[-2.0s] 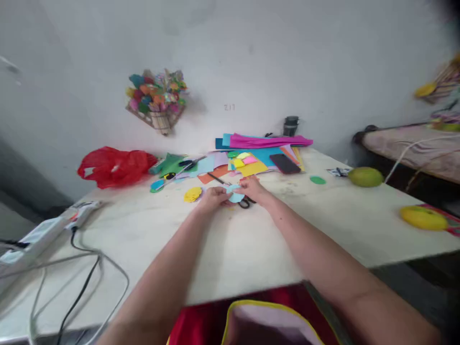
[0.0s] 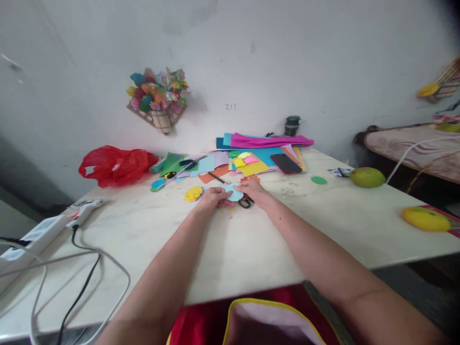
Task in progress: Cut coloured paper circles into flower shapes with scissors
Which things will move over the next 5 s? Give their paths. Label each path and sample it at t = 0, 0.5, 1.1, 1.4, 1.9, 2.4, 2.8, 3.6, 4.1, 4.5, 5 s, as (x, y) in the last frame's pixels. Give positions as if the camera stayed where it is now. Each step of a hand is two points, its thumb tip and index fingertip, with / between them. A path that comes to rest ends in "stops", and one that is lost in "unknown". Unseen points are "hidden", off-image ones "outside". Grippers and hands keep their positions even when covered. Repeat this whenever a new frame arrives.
light blue paper circle: (233, 193) (234, 192) (232, 190) (221, 181) (222, 181) (225, 184) (226, 186) (221, 187) (225, 188) stops
light blue paper circle: (236, 194) (236, 193) (237, 189) (263, 174) (263, 181) hidden hidden (270, 192) stops
orange paper flower: hidden hidden hidden (253, 179) (253, 179) (253, 179) (255, 175) (226, 182) (230, 185) stops
left hand: (234, 193)/(228, 196) (234, 192)/(228, 196) (235, 189)/(226, 193) (220, 179)/(216, 185) (221, 182)/(218, 185) (225, 183)/(221, 187) (225, 184)/(222, 188) (224, 183)/(220, 188) (227, 185)/(224, 189) (230, 187)/(227, 190) (230, 189)/(227, 190)
right hand: (232, 188)/(238, 192) (232, 187)/(240, 191) (236, 179)/(242, 188) (262, 166)/(263, 171) (258, 181)/(259, 179) (255, 182)/(258, 185) (255, 176)/(256, 179) (231, 192)/(226, 190) (235, 182)/(235, 187) (234, 186)/(237, 190) (235, 181)/(237, 187)

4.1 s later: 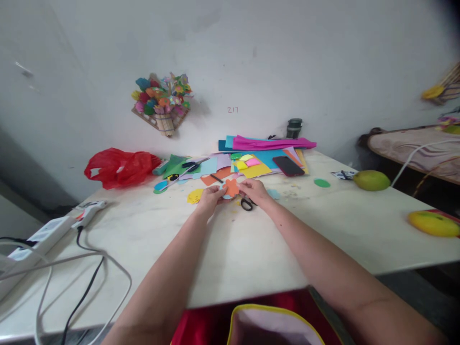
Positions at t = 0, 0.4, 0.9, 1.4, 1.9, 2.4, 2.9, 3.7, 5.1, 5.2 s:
left hand: (230, 188)/(227, 191) (232, 190)/(229, 192) (232, 191)/(230, 192) (235, 192)/(231, 192) (236, 194)/(231, 194) (235, 194)/(233, 193) (235, 192)/(231, 192) (234, 197)/(232, 194) (235, 192)/(230, 195) (235, 193)/(230, 196)

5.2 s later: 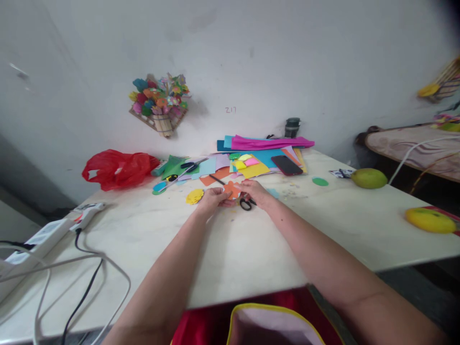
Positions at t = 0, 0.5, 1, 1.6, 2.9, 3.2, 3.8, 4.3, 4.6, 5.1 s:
light blue paper circle: (232, 192) (233, 194) (232, 194) (233, 194) (233, 193) (231, 189) (220, 183) (219, 183) (218, 183) (221, 185)
orange paper flower: (231, 191) (233, 193) (232, 193) (233, 193) (233, 192) (231, 189) (220, 183) (219, 182) (218, 182) (221, 184)
black-handled scissors: (244, 202) (244, 202) (244, 202) (244, 202) (244, 202) (244, 202) (244, 202) (243, 197) (246, 190) (244, 184)
left hand: (234, 193)/(229, 196) (234, 195)/(229, 197) (222, 181)/(226, 193) (234, 193)/(226, 197) (235, 196)/(227, 196) (232, 190)/(227, 192) (223, 183)/(216, 190) (221, 183)/(217, 187) stops
right hand: (235, 185)/(238, 191) (234, 191)/(242, 193) (234, 191)/(241, 193) (234, 192)/(240, 193) (233, 191)/(242, 193) (232, 187)/(240, 191) (246, 194)/(247, 190) (245, 202)/(245, 198) (249, 197)/(247, 193) (237, 186)/(238, 188)

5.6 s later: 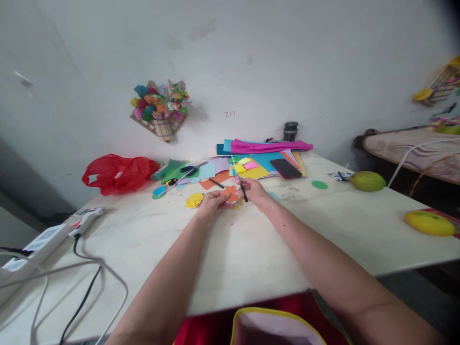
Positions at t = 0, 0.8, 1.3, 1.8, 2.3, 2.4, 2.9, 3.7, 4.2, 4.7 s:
light blue paper circle: (230, 196) (217, 187) stops
orange paper flower: (230, 195) (217, 186) stops
black-handled scissors: (241, 187) (239, 193) (236, 196) stops
left hand: (231, 195)/(228, 197) (219, 186)/(217, 187) stops
right hand: (234, 192)/(237, 184) (231, 192)/(236, 197) (231, 197)/(236, 202) stops

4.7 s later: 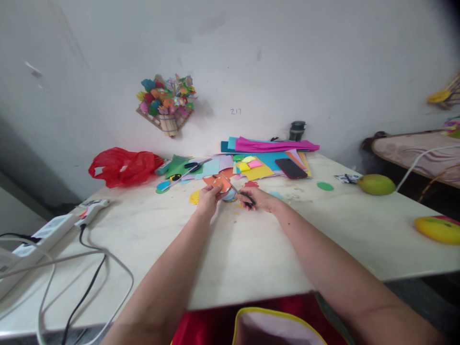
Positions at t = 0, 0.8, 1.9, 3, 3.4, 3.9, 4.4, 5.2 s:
light blue paper circle: (222, 185) (220, 184) (231, 195) (228, 196) stops
orange paper flower: (222, 184) (220, 183) (231, 194) (227, 195) stops
left hand: (223, 184)/(223, 185) (223, 182)/(220, 184) (234, 193)/(232, 194) (228, 193)/(227, 192) stops
right hand: (235, 196)/(239, 200) (237, 195)/(240, 193) (235, 194)/(236, 186) (245, 202)/(246, 203) stops

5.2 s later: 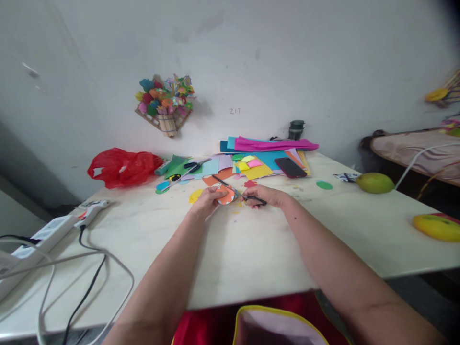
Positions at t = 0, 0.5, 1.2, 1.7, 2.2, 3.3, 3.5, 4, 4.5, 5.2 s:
black-handled scissors: (247, 196) (246, 197) (245, 196) (243, 195) (240, 197) (237, 194) stops
right hand: (244, 205)/(243, 203) (244, 204)/(242, 202) (242, 204)/(240, 202) (239, 200)/(240, 200) (235, 196)/(238, 200) (230, 193)/(234, 198) (229, 193)/(233, 198) stops

